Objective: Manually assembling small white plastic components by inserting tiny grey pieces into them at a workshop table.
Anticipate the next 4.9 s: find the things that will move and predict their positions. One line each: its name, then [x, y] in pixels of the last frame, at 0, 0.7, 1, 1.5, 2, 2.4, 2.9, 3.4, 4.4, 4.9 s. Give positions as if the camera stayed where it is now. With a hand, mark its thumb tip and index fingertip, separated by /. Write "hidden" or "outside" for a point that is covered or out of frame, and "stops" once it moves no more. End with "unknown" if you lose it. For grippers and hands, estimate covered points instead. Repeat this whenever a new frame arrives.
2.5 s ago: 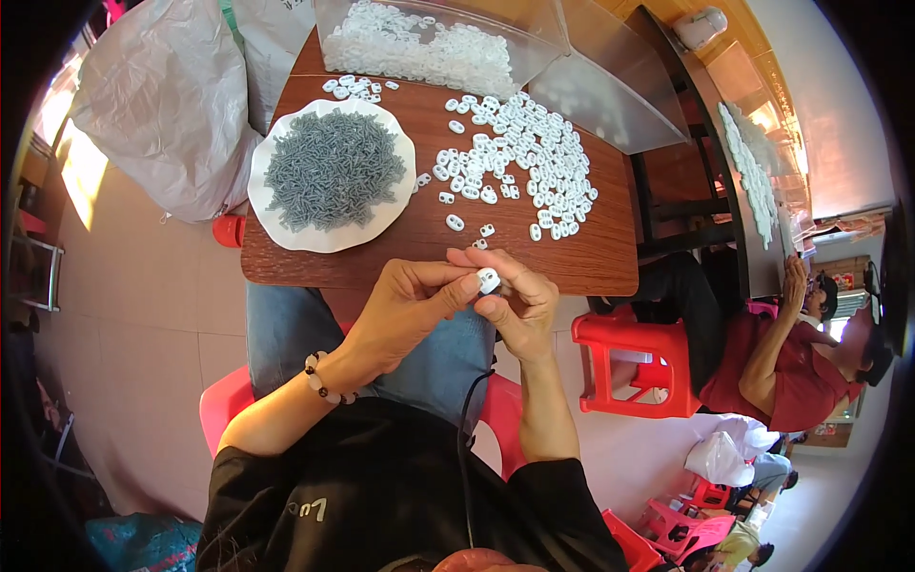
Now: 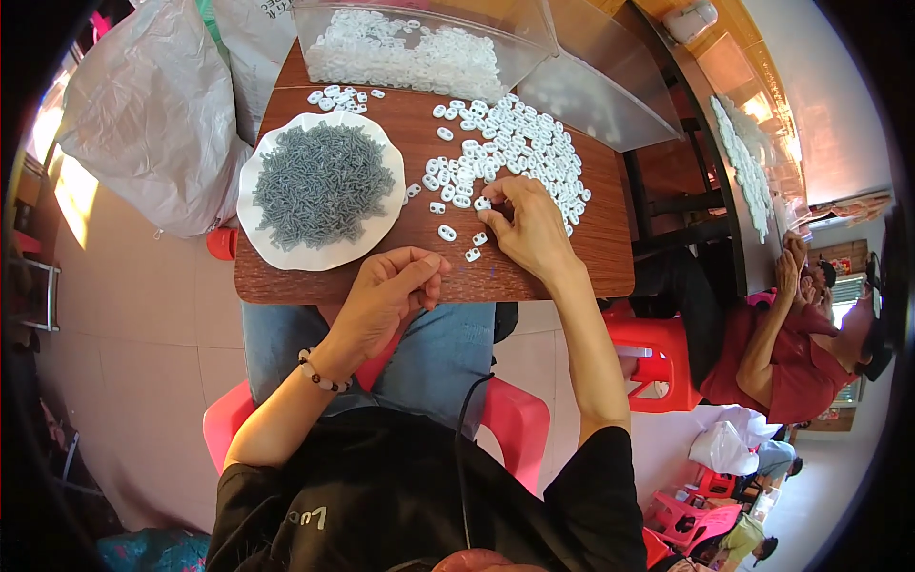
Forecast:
white oval plastic shell: [482, 204] [464, 226] [445, 243] [436, 231] [419, 220] stops
small white two-hole plastic insert: hidden hidden [474, 236] [473, 250] [466, 254] [452, 266] [473, 266] [475, 264] hidden hidden
left hand: [430, 259]/[444, 270] [464, 228]/[466, 224] [448, 245]/[443, 244] [438, 246]/[434, 228] [449, 260]/[453, 248] [444, 265]/[441, 268] [443, 257]/[442, 252] [353, 234]/[348, 222] [337, 165]/[342, 177] [335, 184]/[335, 185]
right hand: [489, 211]/[495, 198] [476, 225]/[476, 229] [482, 228]/[479, 228] [477, 255]/[473, 240] [473, 261]/[467, 252] [458, 275]/[456, 273] [474, 270]/[475, 271] [476, 269]/[478, 272] [404, 216]/[392, 209] [354, 193]/[343, 200]

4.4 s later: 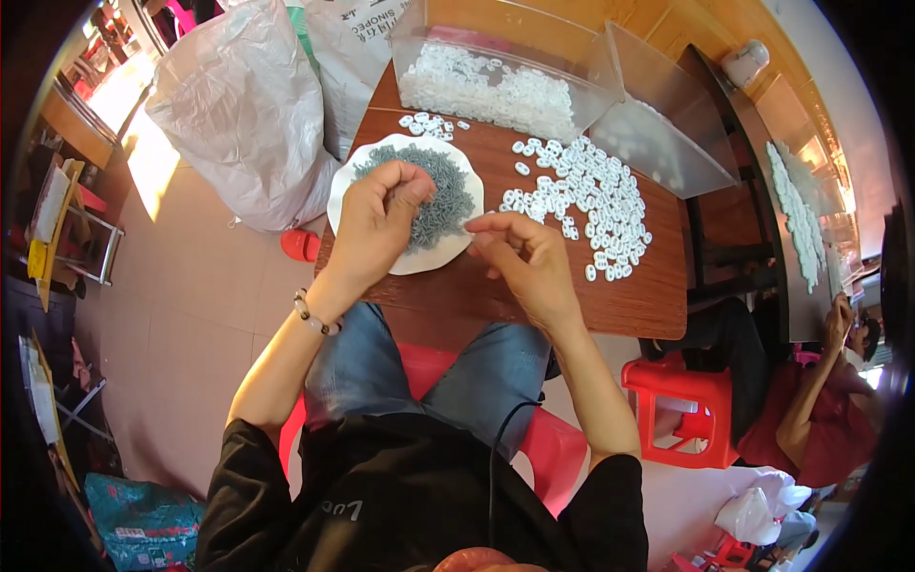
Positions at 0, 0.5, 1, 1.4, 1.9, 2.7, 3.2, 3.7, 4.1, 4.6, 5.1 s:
small white two-hole plastic insert: hidden hidden hidden hidden [507, 264] [539, 291] [531, 292] stops
left hand: [426, 183]/[429, 195] [423, 199]/[422, 200] [429, 208]/[428, 209] [439, 221]/[441, 217] [477, 247]/[480, 250] [524, 283]/[526, 287] [520, 287]/[520, 291] [518, 291]/[518, 294] [503, 279]/[514, 283] [522, 285]/[523, 294] [518, 291]/[522, 300]
right hand: [480, 236]/[470, 230] [439, 209]/[428, 215] [447, 215]/[437, 225] [457, 214]/[448, 231] [512, 266]/[504, 250] [548, 294]/[545, 285] [539, 295]/[538, 290] [533, 298]/[533, 291] [543, 294]/[542, 287] [548, 297]/[544, 291] [540, 299]/[538, 294]

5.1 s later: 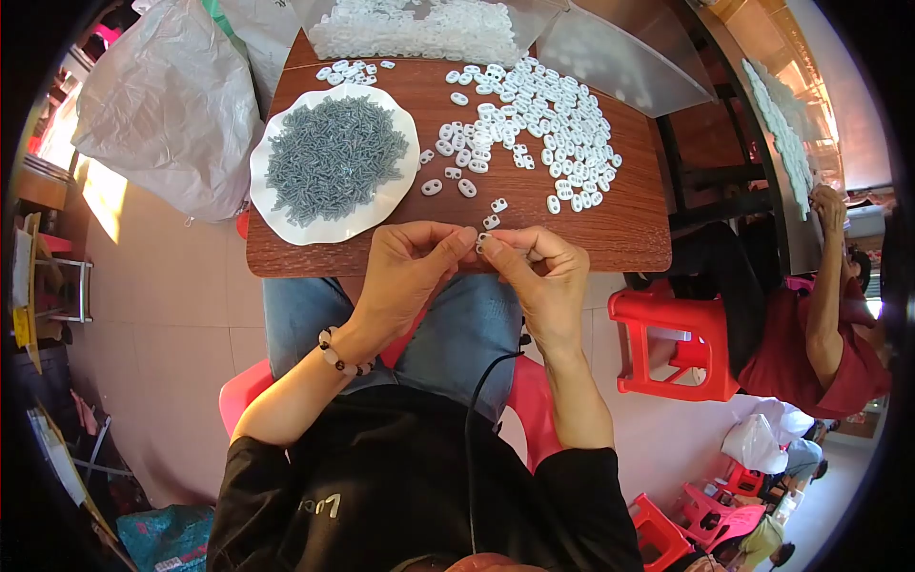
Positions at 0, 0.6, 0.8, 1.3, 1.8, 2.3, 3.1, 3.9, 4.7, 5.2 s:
white oval plastic shell: [466, 187] [466, 187] [466, 187] [475, 196] [475, 231] [470, 235] stops
small white two-hole plastic insert: [482, 242] [507, 233] [548, 220] [545, 223] [516, 241] [508, 247] [494, 250] [488, 252] stops
tiny grey pin: hidden [495, 229] [536, 217] [534, 217] [505, 237] [496, 243] [482, 245] [480, 247] [478, 246] hidden
left hand: [466, 237]/[474, 246] [444, 229]/[451, 211] [470, 219]/[467, 198] [474, 210]/[472, 188] [477, 253]/[480, 208] [470, 253]/[474, 212] [451, 233]/[470, 228] [456, 239]/[472, 232] [452, 241]/[468, 233] [462, 244]/[473, 235]
right hand: [493, 243]/[491, 237] [511, 239]/[510, 231] [555, 225]/[555, 221] [552, 224]/[550, 220] [531, 238]/[523, 236] [523, 246]/[516, 243] [506, 248]/[502, 249] [500, 251]/[499, 255] [497, 251]/[493, 251] [494, 251]/[488, 247]

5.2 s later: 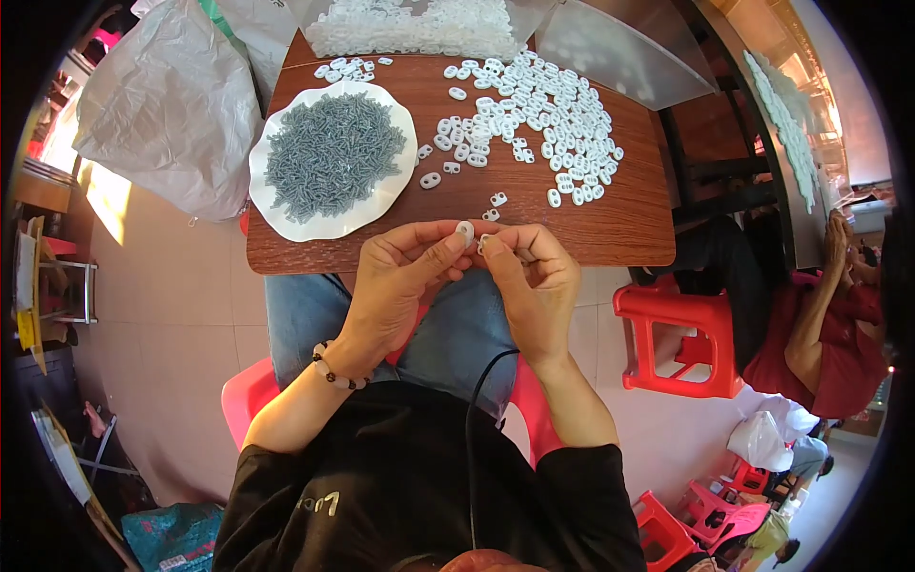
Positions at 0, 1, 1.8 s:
white oval plastic shell: [465, 232] [496, 249] [492, 249]
small white two-hole plastic insert: [483, 243] [499, 261] [494, 261]
left hand: [460, 238]/[471, 229] [476, 248]/[495, 249] [478, 255]/[486, 259]
right hand: [492, 245]/[487, 241] [504, 275]/[491, 220] [492, 273]/[480, 217]

